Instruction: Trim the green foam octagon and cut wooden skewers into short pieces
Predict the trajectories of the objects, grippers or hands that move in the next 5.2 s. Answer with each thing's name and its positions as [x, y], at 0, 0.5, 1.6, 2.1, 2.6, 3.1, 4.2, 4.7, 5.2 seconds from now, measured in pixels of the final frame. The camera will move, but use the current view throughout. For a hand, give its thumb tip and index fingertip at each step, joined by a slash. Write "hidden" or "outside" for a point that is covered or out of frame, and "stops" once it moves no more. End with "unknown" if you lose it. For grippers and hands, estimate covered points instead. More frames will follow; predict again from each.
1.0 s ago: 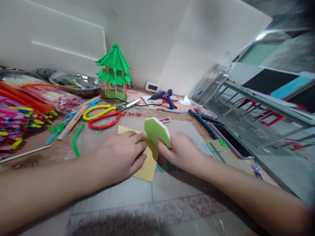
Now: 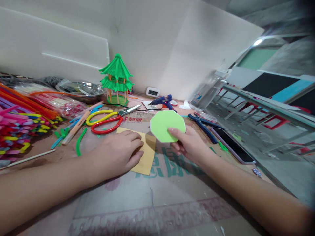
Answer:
green foam octagon: [167, 126] [165, 134] [161, 127] [160, 129] [155, 130] [153, 130] hidden [170, 117] [169, 120]
yellow sandpaper sheet: [142, 151] [143, 149] [143, 154] [144, 152] [144, 151] [144, 150] hidden [134, 147] [151, 158]
left hand: [143, 151]/[142, 149] [150, 151]/[144, 144] [153, 150]/[148, 152] [143, 156]/[145, 149] stops
right hand: [168, 130]/[172, 137] [167, 129]/[166, 137] [165, 132]/[162, 143] [159, 134]/[160, 133] [157, 139]/[156, 138] [154, 137]/[152, 136] unknown

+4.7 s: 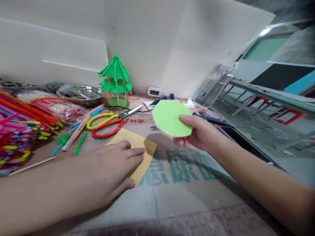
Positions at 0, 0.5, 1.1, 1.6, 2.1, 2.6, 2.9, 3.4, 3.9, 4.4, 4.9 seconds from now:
green foam octagon: [172, 118] [171, 120] [176, 125] [168, 124] [170, 137] [170, 124] [161, 137] [158, 139] [160, 132] [160, 134] [157, 131]
yellow sandpaper sheet: [135, 152] [153, 163] [152, 161] [151, 161] [151, 161] [149, 161] [143, 170] [143, 170] [143, 170] [141, 151] [142, 151]
left hand: [133, 174]/[143, 158] [147, 168]/[144, 161] [147, 167]/[150, 156] [144, 167]/[146, 159] [145, 169]/[147, 158] [146, 164]/[147, 155] [153, 160]/[144, 149] [153, 151]/[147, 152] [149, 143]/[148, 152] [149, 166]/[150, 153] [150, 167]/[151, 154]
right hand: [177, 119]/[171, 131] [174, 121]/[171, 133] [181, 121]/[182, 135] [166, 133]/[170, 141] [170, 147]/[174, 152] [177, 126]/[176, 141] [167, 129]/[165, 150] [166, 133]/[165, 156] [168, 137]/[169, 148] [160, 138]/[163, 144] [157, 139]/[160, 143]

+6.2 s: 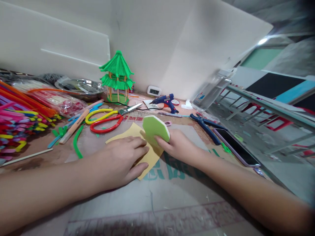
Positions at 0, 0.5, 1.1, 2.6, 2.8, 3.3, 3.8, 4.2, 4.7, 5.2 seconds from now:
green foam octagon: [156, 130] [171, 119] [159, 135] [170, 119] [170, 121] [154, 129] [154, 127] [158, 130] [155, 129] [166, 126]
yellow sandpaper sheet: [142, 147] [144, 149] [138, 162] [140, 155] [140, 150] [142, 149] stops
left hand: [148, 164]/[150, 152] [148, 161]/[148, 154] [153, 145]/[151, 143] [149, 150]/[148, 144] [147, 157]/[145, 147] [146, 159]/[146, 153] [145, 160]/[146, 152] [145, 160]/[146, 153] [145, 160]/[145, 153] [146, 155]/[148, 147]
right hand: [158, 138]/[158, 142] [176, 118]/[178, 131] [165, 132]/[162, 148] [172, 123]/[170, 136] [168, 125]/[170, 128] [155, 136]/[154, 122] [158, 133]/[155, 117] [160, 138]/[157, 125] [158, 137]/[154, 124] [170, 125]/[170, 135]

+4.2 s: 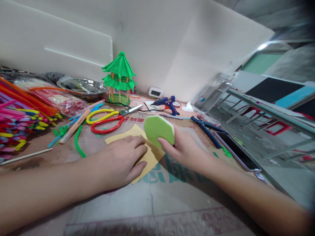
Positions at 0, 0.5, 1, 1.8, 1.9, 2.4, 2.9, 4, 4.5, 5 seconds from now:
green foam octagon: [159, 132] [157, 131] [167, 128] [160, 143] [160, 142] [158, 138] [165, 134] [149, 129] [167, 122] [160, 132]
yellow sandpaper sheet: [143, 151] [144, 150] [144, 151] [138, 163] [138, 163] [138, 163] [143, 148] [144, 149] [143, 150] [141, 158]
left hand: [146, 162]/[146, 154] [145, 162]/[146, 155] [147, 158]/[148, 149] [152, 149]/[154, 147] [148, 141]/[152, 147] [156, 151]/[151, 141] [145, 163]/[144, 156] [146, 164]/[146, 154] [147, 158]/[145, 154] [150, 150]/[145, 145]
right hand: [161, 140]/[158, 126] [160, 139]/[156, 125] [172, 128]/[171, 137] [165, 137]/[160, 151] [165, 137]/[160, 151] [163, 135]/[159, 152] [165, 138]/[165, 133] [152, 136]/[149, 125] [173, 120]/[175, 131] [164, 126]/[164, 141]

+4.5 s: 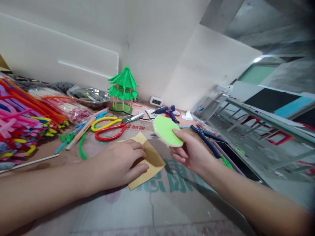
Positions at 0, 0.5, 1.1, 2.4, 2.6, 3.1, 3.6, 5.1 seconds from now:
green foam octagon: [168, 131] [161, 140] [159, 138] [159, 143] [163, 148] [168, 136] [162, 142] [163, 140]
yellow sandpaper sheet: [145, 157] [143, 166] [141, 166] [147, 158] [146, 155] [141, 167] [141, 167] [145, 154]
left hand: [148, 165]/[146, 161] [152, 158]/[147, 152] [150, 152]/[145, 153] [145, 171]/[150, 164] [146, 171]/[149, 165] [147, 150]/[149, 149] [152, 156]/[148, 153] [149, 172]/[151, 161]
right hand: [173, 130]/[175, 140] [165, 135]/[165, 149] [161, 147]/[161, 151] [154, 150]/[153, 154] [161, 155]/[160, 157] [169, 141]/[171, 148] [165, 145]/[163, 154] [160, 152]/[158, 137]

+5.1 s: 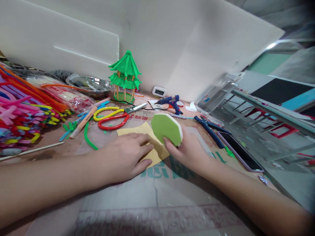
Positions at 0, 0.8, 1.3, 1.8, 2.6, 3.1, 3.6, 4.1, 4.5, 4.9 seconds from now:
green foam octagon: [166, 130] [185, 118] [183, 117] [171, 127] [145, 115] [145, 114] [144, 115] [143, 113] [139, 103] [135, 104]
yellow sandpaper sheet: [148, 144] [158, 135] [117, 106] [77, 79] stops
small pink thread snips: [174, 125] [174, 125] [174, 125] [174, 125] [174, 125] [174, 125] [168, 125] [192, 122] stops
left hand: [152, 161]/[154, 151] [149, 129]/[150, 125] unknown
right hand: [163, 142]/[162, 127] [182, 120]/[182, 127] [180, 121]/[180, 125] [178, 125]/[174, 134] [185, 139]/[174, 132] [176, 167]/[159, 146] [171, 127]/[167, 126] [169, 136]/[165, 119] [156, 130]/[152, 118] [145, 156]/[136, 139]

